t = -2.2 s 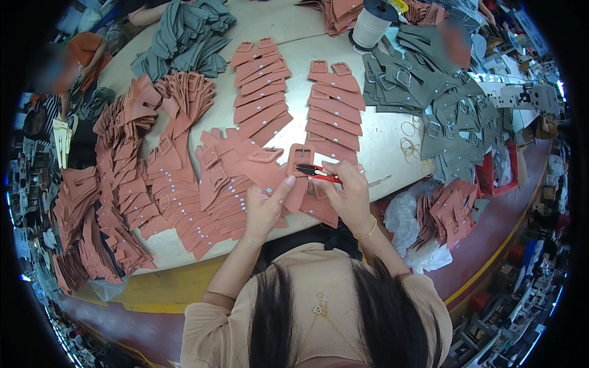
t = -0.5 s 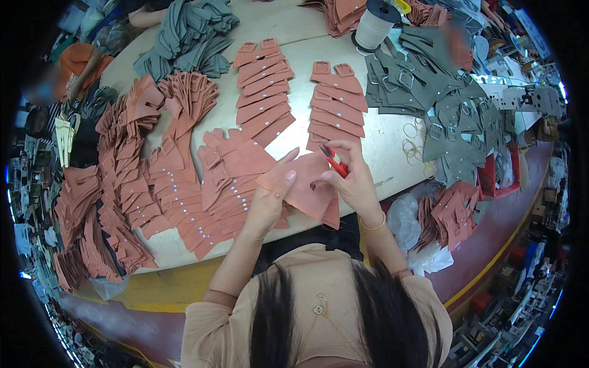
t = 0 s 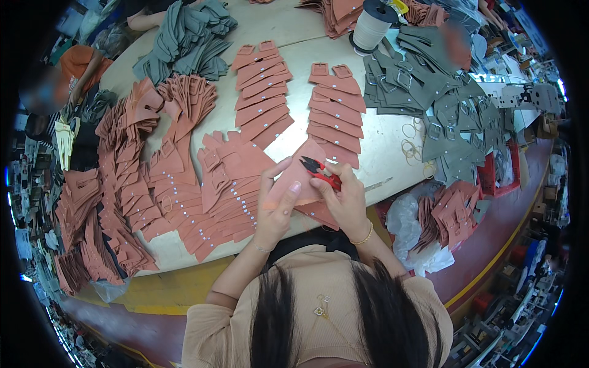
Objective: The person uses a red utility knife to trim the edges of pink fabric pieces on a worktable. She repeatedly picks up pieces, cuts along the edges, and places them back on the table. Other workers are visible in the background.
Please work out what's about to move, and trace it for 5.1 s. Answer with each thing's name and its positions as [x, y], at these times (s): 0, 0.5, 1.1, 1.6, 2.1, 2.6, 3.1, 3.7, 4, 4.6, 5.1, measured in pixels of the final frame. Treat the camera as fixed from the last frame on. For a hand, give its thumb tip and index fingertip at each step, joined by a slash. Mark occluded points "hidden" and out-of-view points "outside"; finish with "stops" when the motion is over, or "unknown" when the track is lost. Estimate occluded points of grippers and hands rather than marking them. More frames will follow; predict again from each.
red thread snips: [321, 173] [322, 172] [343, 162] [324, 176] [327, 176] [349, 166] [356, 161] [359, 157] [372, 153] [392, 152] [353, 58]
pink fabric piece with two buckles: [296, 178] [297, 175] [291, 172] [281, 170] [284, 171] [298, 143] [320, 144] [327, 141] [319, 109] [338, 64] [332, 66]
pink fabric piece with two buckles: [318, 213] [318, 213] [318, 213] [318, 213] [318, 213] [318, 213] [318, 213] [318, 213] [318, 213] [318, 213] [341, 185]
left hand: [294, 185]/[286, 160] [296, 184]/[287, 157] [282, 175]/[290, 160] [293, 178]/[292, 161] [297, 177]/[294, 163] [308, 151]/[311, 142] [330, 154]/[330, 147] [336, 151]/[335, 143] [328, 113]/[326, 106] [325, 88]/[321, 74] [303, 200]/[287, 174]
right hand: [312, 182]/[327, 169] [314, 180]/[327, 169] [327, 167]/[325, 170] [318, 186]/[332, 175] [321, 184]/[334, 175] [342, 171]/[352, 166] [350, 165]/[363, 158] [353, 162]/[361, 158] [367, 155]/[372, 155] [384, 148]/[387, 149] [357, 65]/[358, 64]

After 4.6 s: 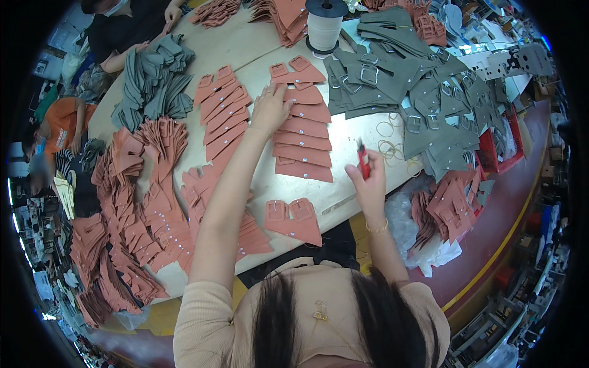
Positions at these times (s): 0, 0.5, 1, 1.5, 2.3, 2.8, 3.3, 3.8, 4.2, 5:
red thread snips: [364, 160] [316, 62] [319, 70] [297, 201] [279, 214] [280, 209] [282, 217] [295, 188] [289, 194] [281, 204]
pink fabric piece with two buckles: [297, 74] [295, 76] [295, 83] [282, 91] stops
pink fabric piece with two buckles: [294, 222] [294, 222] [295, 223] [275, 220] [261, 223] [257, 218] [258, 206] [258, 220] [237, 215] [237, 217]
left hand: [289, 102]/[283, 87] [285, 219]/[266, 197] [292, 216]/[278, 197] [269, 215]/[257, 187] [261, 225]/[251, 201] [263, 224]/[251, 200] [251, 218]/[250, 202] [228, 206]/[232, 190] [251, 213]/[252, 193] [255, 217]/[249, 197]
right hand: [352, 158]/[358, 157] [321, 68]/[323, 66] [316, 73]/[323, 70] [295, 205]/[302, 191] [279, 224]/[290, 209] [277, 217]/[290, 208] [265, 229]/[273, 226] [281, 197]/[276, 204] [276, 205]/[285, 194] [280, 214]/[285, 197]

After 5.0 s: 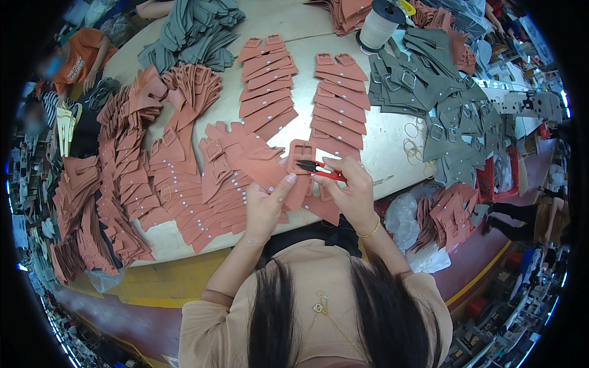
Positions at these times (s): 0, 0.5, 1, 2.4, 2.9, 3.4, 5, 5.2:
red thread snips: [320, 169] [322, 171] [322, 172] [332, 162] [317, 172] [321, 172] [328, 174] [332, 170]
pink fabric piece with two buckles: [278, 171] [279, 171] [280, 172] [294, 187] [289, 171] [294, 175] [288, 164] [293, 159]
left hand: [292, 177]/[288, 157] [293, 178]/[291, 159] [296, 179]/[294, 160] [298, 186]/[294, 155] [292, 175]/[280, 147] [299, 182]/[283, 153] [247, 157]/[279, 140] [255, 151]/[281, 136]
right hand: [317, 180]/[327, 164] [320, 181]/[329, 165] [318, 181]/[327, 166] [316, 165]/[322, 157] [309, 183]/[325, 167] [311, 183]/[328, 171] [323, 181]/[332, 175] [327, 175]/[336, 170]

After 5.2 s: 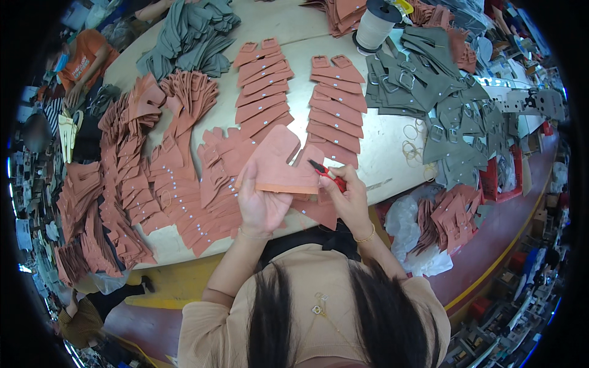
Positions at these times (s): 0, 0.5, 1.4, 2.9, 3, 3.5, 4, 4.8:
red thread snips: [328, 175] [383, 167] [351, 164] [324, 187] [330, 183] [324, 200] [337, 160] [321, 181]
pink fabric piece with two buckles: [286, 166] [330, 52] [331, 60] stops
pink fabric piece with two buckles: [316, 209] [316, 209] [318, 205] [293, 179] [289, 177] [287, 170] [286, 177] [274, 186]
left hand: [249, 158]/[275, 143] [350, 63]/[335, 39] [311, 198]/[303, 177] [297, 194]/[281, 162] [294, 193]/[275, 159] [289, 185]/[271, 155] [265, 171]/[272, 152] [287, 184]/[282, 170]
right hand: [322, 180]/[331, 175] [378, 169]/[382, 166] [349, 170]/[350, 166] [315, 192]/[324, 186] [318, 190]/[326, 184] [301, 205]/[300, 201] [318, 169]/[316, 155] [314, 190]/[328, 176]

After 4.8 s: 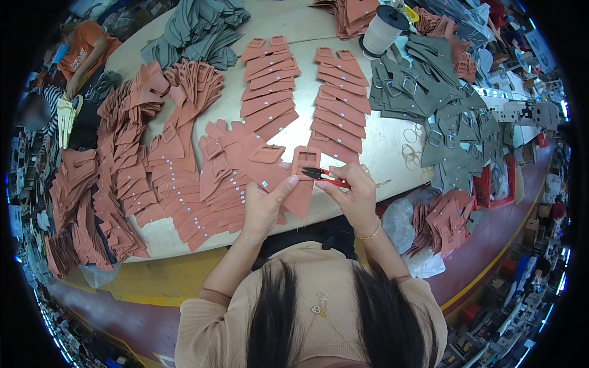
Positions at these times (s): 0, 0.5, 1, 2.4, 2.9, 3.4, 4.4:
red thread snips: [326, 177] [325, 175] [336, 173] [330, 161] [319, 168] [356, 162] [328, 177]
pink fabric piece with two buckles: [283, 178] [285, 173] [279, 168] [295, 171] [300, 171] [299, 171] [282, 157]
left hand: [293, 178]/[288, 165] [297, 177]/[297, 168] [293, 170]/[291, 166] [272, 163]/[281, 145] [276, 170]/[286, 148] [269, 166]/[288, 152] [290, 169]/[291, 154]
right hand: [319, 186]/[333, 173] [315, 182]/[329, 172] [312, 183]/[325, 172] [319, 169]/[332, 158] [312, 176]/[323, 167] [335, 161]/[342, 154] [318, 185]/[335, 177]

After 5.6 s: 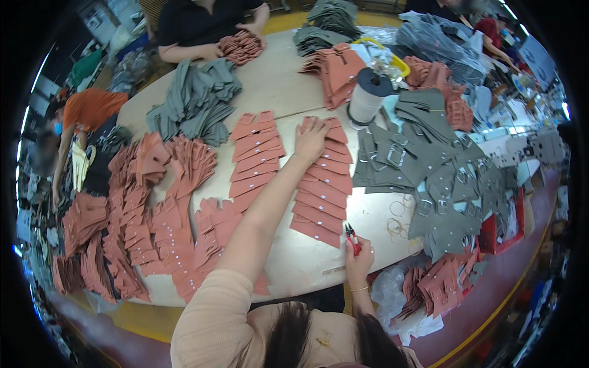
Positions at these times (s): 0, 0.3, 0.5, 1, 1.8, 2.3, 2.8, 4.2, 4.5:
red thread snips: [353, 240] [351, 239] [351, 240] [367, 232] [322, 264] hidden hidden hidden hidden
pink fabric piece with two buckles: [321, 130] [309, 110] [312, 93] hidden hidden hidden hidden hidden hidden
left hand: [318, 136]/[327, 122] [300, 105]/[301, 103] [309, 98]/[311, 97] [323, 154]/[318, 137] [139, 274]/[127, 268] [137, 303]/[129, 304] [126, 298]/[115, 296] [113, 288]/[114, 291] [112, 282]/[101, 278]
right hand: [347, 242]/[356, 239] [345, 243]/[356, 239] [345, 243]/[355, 239] [364, 237]/[379, 229] [261, 216]/[272, 194] [193, 252]/[188, 236] [184, 259]/[178, 248] [187, 260]/[184, 255] [188, 259]/[186, 254]

